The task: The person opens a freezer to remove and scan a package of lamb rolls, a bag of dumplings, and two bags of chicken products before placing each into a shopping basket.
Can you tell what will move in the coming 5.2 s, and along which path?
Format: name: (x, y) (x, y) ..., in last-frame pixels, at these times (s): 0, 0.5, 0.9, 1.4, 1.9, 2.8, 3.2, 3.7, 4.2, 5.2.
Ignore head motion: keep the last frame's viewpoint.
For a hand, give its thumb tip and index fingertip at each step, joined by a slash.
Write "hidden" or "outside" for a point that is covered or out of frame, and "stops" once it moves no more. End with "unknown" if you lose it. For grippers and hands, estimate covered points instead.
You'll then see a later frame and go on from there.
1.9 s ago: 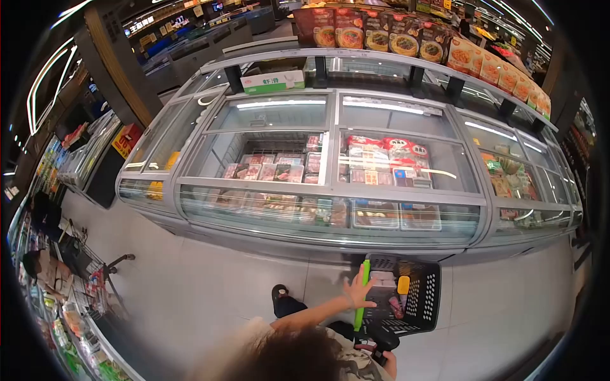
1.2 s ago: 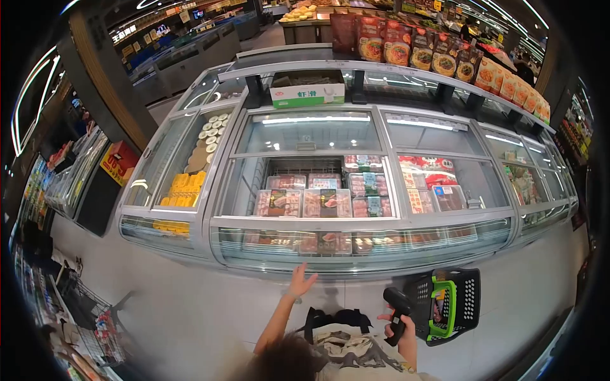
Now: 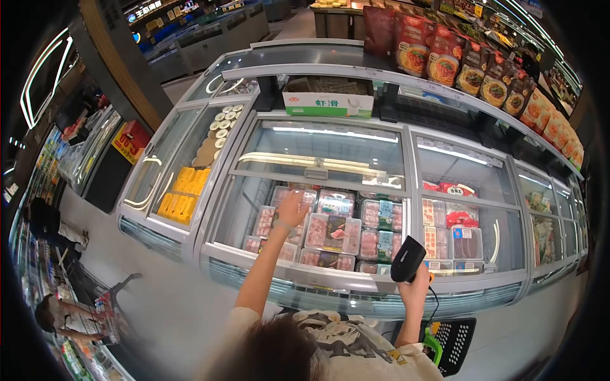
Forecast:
black handheld barcode scanner: (408, 261) (373, 260) (383, 265) (365, 282) (358, 294) (357, 308) (345, 338) outside outside (457, 378)
sliding glass freezer lid: (322, 154) (322, 154) (320, 173) (312, 213) (306, 225) (307, 222) (331, 223) stops
left hand: (306, 206)/(302, 192) (329, 184)/(325, 169) (325, 194)/(320, 190) (309, 247)/(307, 245) (305, 262)/(303, 260) (314, 289)/(307, 257) (314, 288)/(306, 260) (307, 279)/(307, 259) (409, 366)/(427, 353) (444, 366)/(457, 366)
right hand: (400, 276)/(411, 264) (366, 275)/(377, 260) (375, 280)/(383, 271) (357, 301)/(366, 284) (349, 313)/(357, 297) (344, 326)/(355, 312) (328, 349)/(345, 341) outside outside (447, 378)/outside

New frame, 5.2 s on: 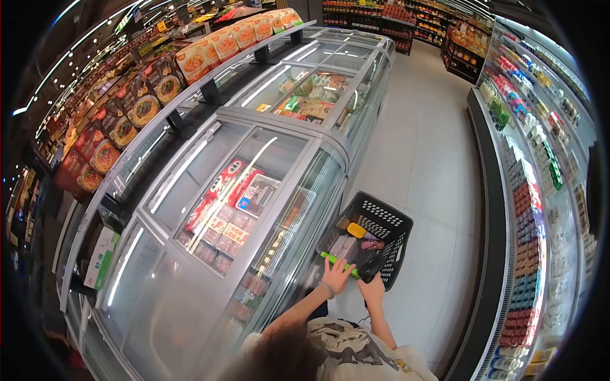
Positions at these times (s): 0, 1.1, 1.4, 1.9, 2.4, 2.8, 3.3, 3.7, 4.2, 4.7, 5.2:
black shopping basket with green handle: (367, 240) (383, 206) (385, 197) (380, 182) stops
black handheld barcode scanner: (372, 267) (405, 212) (410, 198) (411, 194) (412, 192) (412, 185) (414, 184) (389, 166) (261, 165) (258, 178) (251, 175)
left hand: (344, 280)/(353, 264) (375, 232)/(385, 214) (385, 218)/(393, 200) (378, 206)/(379, 189) (272, 209)/(256, 208) (271, 209)/(257, 208) (261, 205)/(252, 199) (263, 203)/(254, 199) (259, 205)/(250, 202) (261, 203)/(251, 204) (250, 198)/(241, 201)
right hand: (361, 281)/(373, 274) (394, 218)/(410, 217) (402, 205)/(413, 203) (404, 200)/(415, 198) (404, 198)/(416, 197) (405, 192)/(418, 190) (406, 192)/(416, 189) (380, 173)/(389, 169) (270, 175)/(265, 162) (268, 189)/(261, 174) (258, 187)/(254, 170)

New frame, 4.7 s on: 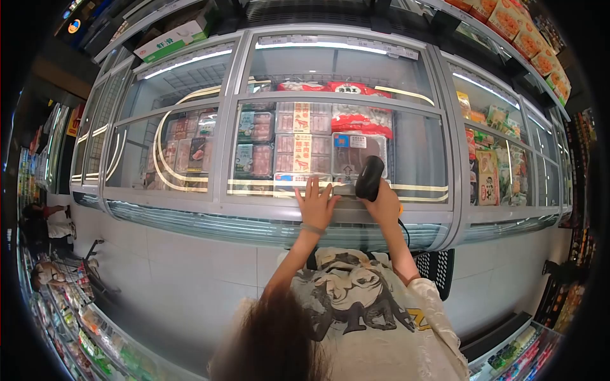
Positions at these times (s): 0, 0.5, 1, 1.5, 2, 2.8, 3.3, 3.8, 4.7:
black handheld barcode scanner: (370, 178) (372, 156) (367, 101) (363, 77) (364, 77) (363, 75) (365, 76) (364, 76) (400, 159)
sliding glass freezer lid: (338, 152) (336, 135) (336, 90) (340, 80) (340, 81) (323, 77) (329, 76) (327, 73) (336, 76)
clear box of lamb rolls: (302, 118) (302, 118) (302, 118) (302, 118) (302, 118) (303, 111) (305, 112) (306, 108) (296, 153)
left hand: (338, 198)/(330, 185) (339, 175)/(331, 164) (341, 120)/(331, 118) (339, 95)/(330, 92) (340, 94)/(330, 92) (284, 116)/(282, 117) (292, 111)/(289, 111) (301, 117)/(300, 116) (261, 191)/(264, 173)
right hand: (360, 199)/(376, 179) (359, 177)/(381, 156) (359, 121)/(373, 106) (357, 95)/(369, 82) (356, 97)/(371, 84) (354, 93)/(369, 82) (356, 93)/(370, 79) (357, 94)/(370, 79) (387, 166)/(390, 158)

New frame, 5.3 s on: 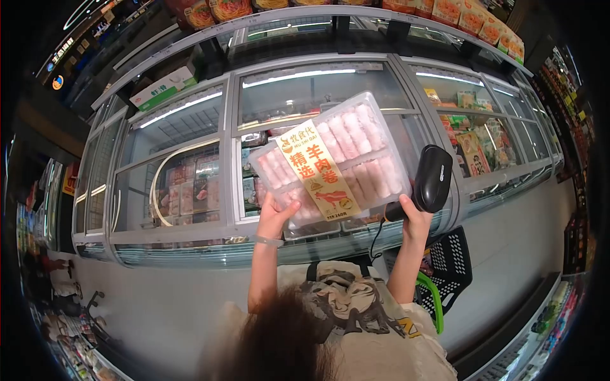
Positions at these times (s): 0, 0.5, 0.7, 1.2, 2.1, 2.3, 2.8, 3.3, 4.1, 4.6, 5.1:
black handheld barcode scanner: (431, 181) (366, 230) (373, 224) (368, 226) (341, 230) (343, 229) (397, 198) (423, 191) (465, 277) (484, 326) (487, 335)
clear box of lamb rolls: (329, 167) (299, 159) (281, 168) (268, 166) (263, 180) (268, 180) (321, 157) (329, 165) (430, 224) (473, 266) (463, 272)
left hand: (294, 199)/(290, 181) (301, 171)/(322, 170) (313, 173)/(338, 179) (304, 160)/(326, 164) (289, 158)/(322, 161) (293, 157)/(325, 161) (286, 166)/(300, 164) (285, 183)/(280, 171) (397, 225)/(400, 198) (465, 251)/(466, 240) (460, 273)/(467, 257)
right hand: (401, 197)/(419, 173) (341, 258)/(341, 226) (350, 258)/(349, 227) (371, 258)/(351, 240) (348, 260)/(333, 254) (350, 259)/(333, 252) (364, 223)/(380, 188) (398, 204)/(411, 187) (452, 278)/(455, 277) (477, 324)/(478, 320) (484, 332)/(483, 331)

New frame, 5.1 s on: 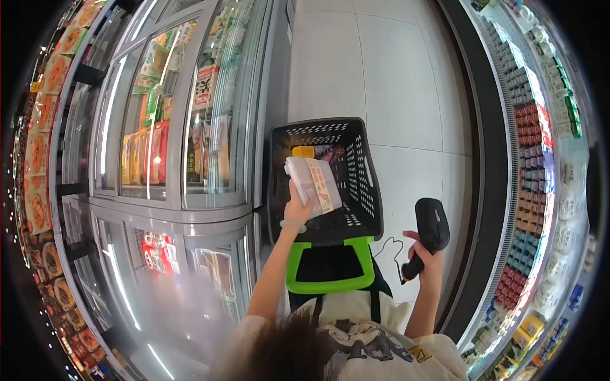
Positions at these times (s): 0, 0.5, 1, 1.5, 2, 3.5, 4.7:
black handheld barcode scanner: (431, 228) (402, 215) (398, 208) (397, 205) (411, 249) (180, 369) (136, 267)
clear box of lamb rolls: (314, 186) (318, 177) (320, 181) (320, 181) (298, 195) hidden hidden
red and white bag of dumplings: hidden hidden hidden hidden hidden (138, 356) (141, 277)
left hand: (309, 199)/(290, 178) (324, 192)/(315, 176) (323, 196)/(314, 193) (317, 195)/(309, 193) (297, 216)/(293, 218) outside/(220, 380) (163, 278)/(168, 278)
right hand: (416, 244)/(420, 223) (388, 223)/(393, 217) (384, 214)/(393, 211) (385, 213)/(390, 210) (400, 272)/(401, 255) (190, 380)/(188, 368) (137, 269)/(138, 263)

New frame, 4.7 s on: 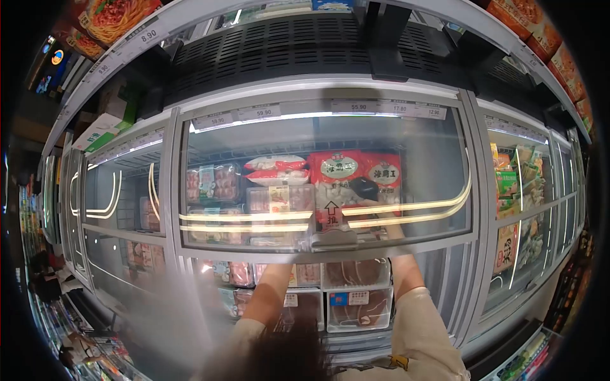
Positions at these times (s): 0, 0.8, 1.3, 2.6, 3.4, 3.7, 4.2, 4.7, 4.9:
black handheld barcode scanner: (366, 190) (354, 215) (355, 317) outside outside outside outside stops
red and white bag of dumplings: (335, 183) (319, 209) (298, 368) hidden outside stops
left hand: (318, 201)/(313, 202) (316, 214)/(313, 208) (292, 322)/(297, 306) outside outside outside outside stops
right hand: (370, 202)/(372, 194) (365, 220)/(363, 218) (357, 327)/(347, 316) outside outside outside outside stops

